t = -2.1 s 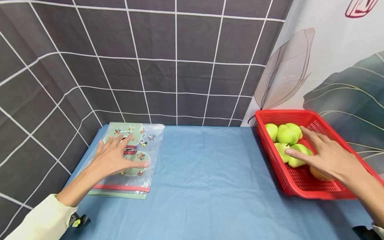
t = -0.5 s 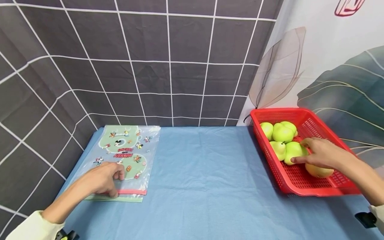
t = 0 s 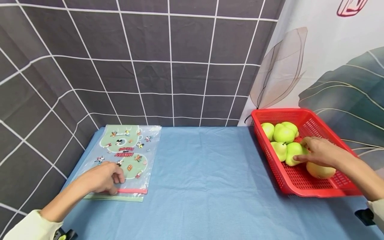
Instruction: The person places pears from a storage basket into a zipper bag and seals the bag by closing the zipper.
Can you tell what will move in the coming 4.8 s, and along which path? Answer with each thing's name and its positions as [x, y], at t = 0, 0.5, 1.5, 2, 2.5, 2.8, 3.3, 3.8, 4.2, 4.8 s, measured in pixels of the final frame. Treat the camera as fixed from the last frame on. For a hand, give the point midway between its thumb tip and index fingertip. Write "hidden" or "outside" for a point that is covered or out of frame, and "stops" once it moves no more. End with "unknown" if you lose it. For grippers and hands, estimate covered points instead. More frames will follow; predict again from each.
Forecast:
clear Mickey bag with red zipper: [121, 157] [121, 156] [119, 155] [118, 153] [118, 156] [118, 167] [131, 178] [148, 172] [165, 167] [183, 155]
green pear: [295, 153] [295, 153] [297, 155] [301, 153] [305, 150] [306, 148] [306, 145] [306, 140] [299, 129] [292, 122]
left hand: [120, 189] [120, 186] [111, 182] [118, 174] [131, 169] [139, 166] [151, 161] [170, 149] [184, 141] [193, 125]
right hand: [304, 154] [304, 157] [302, 154] [308, 152] [312, 147] [314, 145] [313, 142] [314, 137] [307, 129] [298, 123]

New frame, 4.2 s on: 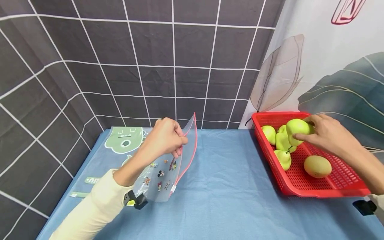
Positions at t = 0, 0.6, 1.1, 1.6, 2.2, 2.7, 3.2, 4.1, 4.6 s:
clear Mickey bag with red zipper: [168, 165] [185, 154] [199, 143] [202, 142] [204, 147] [204, 147] [204, 148] [203, 146] [198, 139]
green pear: [298, 131] [291, 124] [285, 120] [280, 118] [266, 97] [241, 80] [223, 81] [221, 96] [224, 104]
left hand: [186, 141] [195, 126] [204, 113] [206, 110] [212, 113] [212, 112] [211, 112] [212, 110] [212, 107]
right hand: [305, 131] [297, 125] [291, 120] [287, 118] [273, 100] [248, 82] [230, 84] [228, 97] [229, 104]

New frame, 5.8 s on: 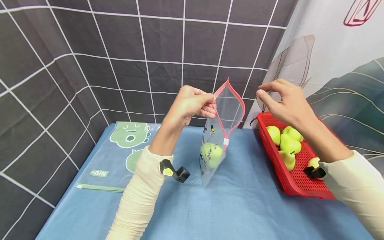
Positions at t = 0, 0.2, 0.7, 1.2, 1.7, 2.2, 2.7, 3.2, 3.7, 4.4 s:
clear Mickey bag with red zipper: [216, 135] [215, 137] [207, 139] stops
green pear: [212, 154] [210, 156] [205, 160] [204, 162] [202, 161] stops
green pear: [288, 160] [288, 160] [288, 160] [288, 160] [288, 160] [288, 160] [288, 160] [289, 159] [288, 147] [280, 121]
left hand: [217, 102] [215, 103] [210, 106] [209, 114] stops
right hand: [263, 91] [268, 95] [276, 107] [279, 110] [284, 139] [289, 156] [289, 159] [293, 156] [296, 144] [291, 120]

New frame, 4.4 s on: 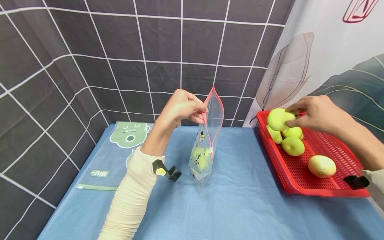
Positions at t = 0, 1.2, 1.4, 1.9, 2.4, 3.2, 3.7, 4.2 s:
green pear: [280, 119] [252, 91] [244, 88] [228, 92] [229, 105] [206, 141] stops
right hand: [291, 118] [269, 94] [261, 92] [245, 95] [242, 103] [256, 100] [272, 104] [284, 116]

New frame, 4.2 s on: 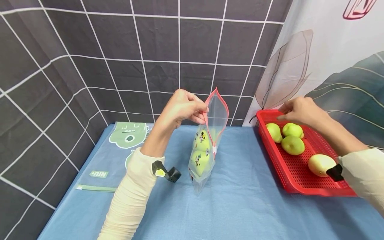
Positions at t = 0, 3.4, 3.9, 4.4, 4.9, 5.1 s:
green pear: [293, 145] hidden [284, 114] [273, 103] [260, 91] [256, 88]

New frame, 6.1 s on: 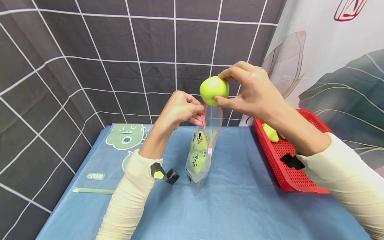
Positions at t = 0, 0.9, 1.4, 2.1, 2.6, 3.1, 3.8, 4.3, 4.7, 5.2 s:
clear Mickey bag with red zipper: [203, 140] [204, 141] [206, 141] [204, 139] [201, 140] [199, 140] [197, 138] [191, 140] [188, 136] [190, 137]
green pear: [200, 142] [200, 142] [199, 142] [195, 141] [193, 142] [192, 142] [186, 144] [171, 159] stops
green pear: [214, 91] [218, 106] [215, 123] [203, 147] [200, 148] [198, 148] [198, 147] [190, 149] [188, 143] [190, 144]
left hand: [206, 112] [205, 110] [205, 110] [204, 108] [199, 108] [197, 108] [183, 107] [178, 109] [178, 112] [188, 109]
right hand: [222, 89] [224, 105] [227, 107] [230, 117] [225, 144] [208, 161] [225, 142] [231, 116] [227, 112] [230, 111]

